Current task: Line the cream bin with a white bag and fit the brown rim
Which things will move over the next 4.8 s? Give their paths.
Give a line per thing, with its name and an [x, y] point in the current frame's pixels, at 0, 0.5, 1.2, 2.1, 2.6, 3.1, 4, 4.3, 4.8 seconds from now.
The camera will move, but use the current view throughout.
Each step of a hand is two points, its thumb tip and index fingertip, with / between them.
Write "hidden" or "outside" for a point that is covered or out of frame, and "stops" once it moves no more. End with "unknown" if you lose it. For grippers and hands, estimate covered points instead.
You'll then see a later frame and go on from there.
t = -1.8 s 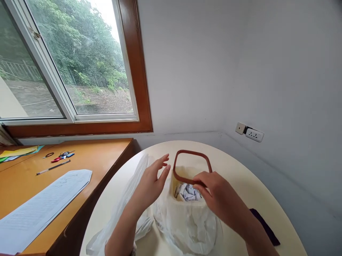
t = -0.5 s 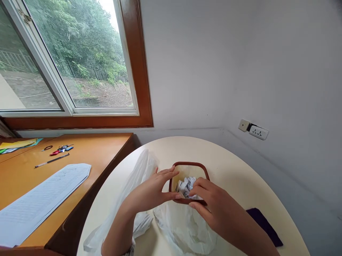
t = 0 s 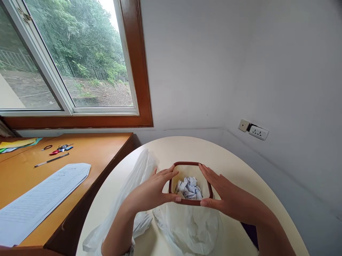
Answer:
brown bin rim: [191, 183] [191, 184] [190, 184] [167, 151] stops
cream plastic bin: [189, 206] [189, 206] [190, 206] [170, 165] stops
white bag with crumpled paper: [188, 219] [188, 219] [190, 218] [173, 176] [168, 177] stops
purple cloth: [250, 233] [250, 233] [250, 233] [250, 233] [250, 233] [252, 229] [148, 224] [155, 221] [155, 221]
left hand: [180, 199]/[181, 171] [180, 200]/[178, 162] [185, 206]/[188, 190] [164, 162]/[167, 160] [159, 167]/[158, 155] [144, 234]/[147, 216] [137, 236]/[142, 234] [147, 239]/[153, 217] outside/[200, 247]
right hand: [202, 200]/[201, 166] [205, 203]/[203, 163] [204, 204]/[200, 169] [206, 183]/[201, 167] [225, 203]/[219, 190] [238, 237]/[238, 215] [146, 226]/[150, 205] [180, 237]/[180, 242] outside/[210, 231]

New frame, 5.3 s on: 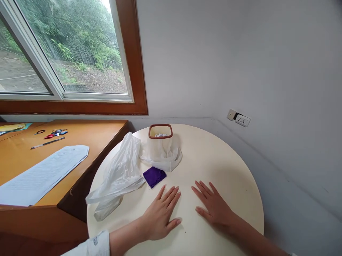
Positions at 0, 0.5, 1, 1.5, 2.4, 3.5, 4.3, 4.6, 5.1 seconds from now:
brown bin rim: [160, 132] [160, 132] [160, 132] [161, 132] [190, 151] [187, 160] [185, 152] [184, 149] [221, 114]
cream plastic bin: [161, 143] [161, 143] [161, 143] [162, 144] [189, 168] [186, 175] stops
white bag with crumpled paper: [162, 151] [162, 151] [162, 151] [161, 154] [189, 175] [187, 185] stops

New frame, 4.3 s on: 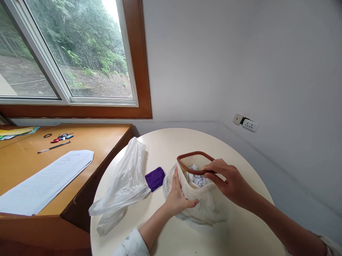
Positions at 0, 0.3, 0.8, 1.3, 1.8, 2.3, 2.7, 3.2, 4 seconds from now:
brown bin rim: [197, 163] [196, 160] [235, 121] [217, 146] [213, 157] [220, 162] [226, 166] [227, 167] hidden
white bag with crumpled paper: [198, 198] [197, 197] [199, 197] [198, 197] [198, 197] [198, 197] [200, 198] [196, 199] [200, 178]
left hand: [196, 200]/[175, 166] [196, 200]/[174, 166] [195, 201]/[174, 166] [194, 201]/[174, 165] [193, 202]/[173, 165] [192, 202]/[173, 165] [187, 199]/[175, 167] [161, 216]/[173, 206] [152, 175]/[151, 169]
right hand: [207, 173]/[201, 172] [206, 170]/[201, 171] [234, 139]/[231, 137] [215, 155]/[212, 154] [213, 164]/[209, 164] [220, 169]/[216, 168] [227, 178]/[224, 173] [219, 189]/[218, 193] [248, 145]/[240, 143]

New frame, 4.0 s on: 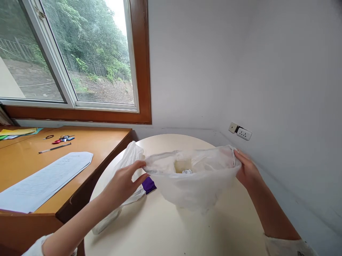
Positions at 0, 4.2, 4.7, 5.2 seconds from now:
white bag with crumpled paper: [190, 178] [186, 151] [191, 155] [193, 167]
left hand: [147, 173]/[147, 168] [200, 164]/[194, 142] [197, 156]/[188, 137] [189, 159]/[197, 163]
right hand: [234, 150]/[228, 148] [191, 141]/[188, 145] [191, 130]/[194, 135] [205, 135]/[213, 140]

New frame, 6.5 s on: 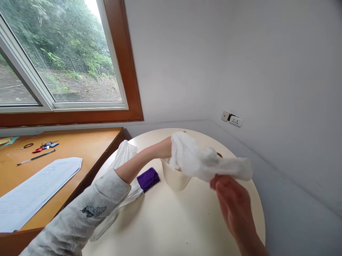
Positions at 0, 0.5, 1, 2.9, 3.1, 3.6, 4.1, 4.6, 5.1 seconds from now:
white bag with crumpled paper: [187, 156] [181, 131] [172, 168] [155, 216] [165, 196] [174, 184] [173, 176] [175, 183] [177, 192]
right hand: [220, 184]/[218, 193] [177, 183]/[176, 183] [210, 149]/[205, 146] unknown

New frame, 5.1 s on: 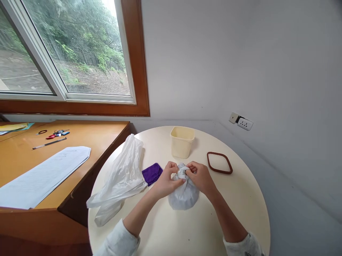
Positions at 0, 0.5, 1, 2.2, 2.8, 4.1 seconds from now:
white bag with crumpled paper: [183, 188] [181, 181] [184, 183] [181, 180] [212, 133] [196, 132]
left hand: [187, 178]/[182, 179] [182, 172]/[179, 180] [182, 174]/[174, 184] [179, 170]/[179, 174] [173, 169]/[176, 171] [153, 179]/[159, 163]
right hand: [188, 171]/[184, 171] [188, 169]/[183, 167] [187, 168]/[184, 171] [181, 179]/[179, 175] [214, 128]/[214, 128] [185, 142]/[183, 143]

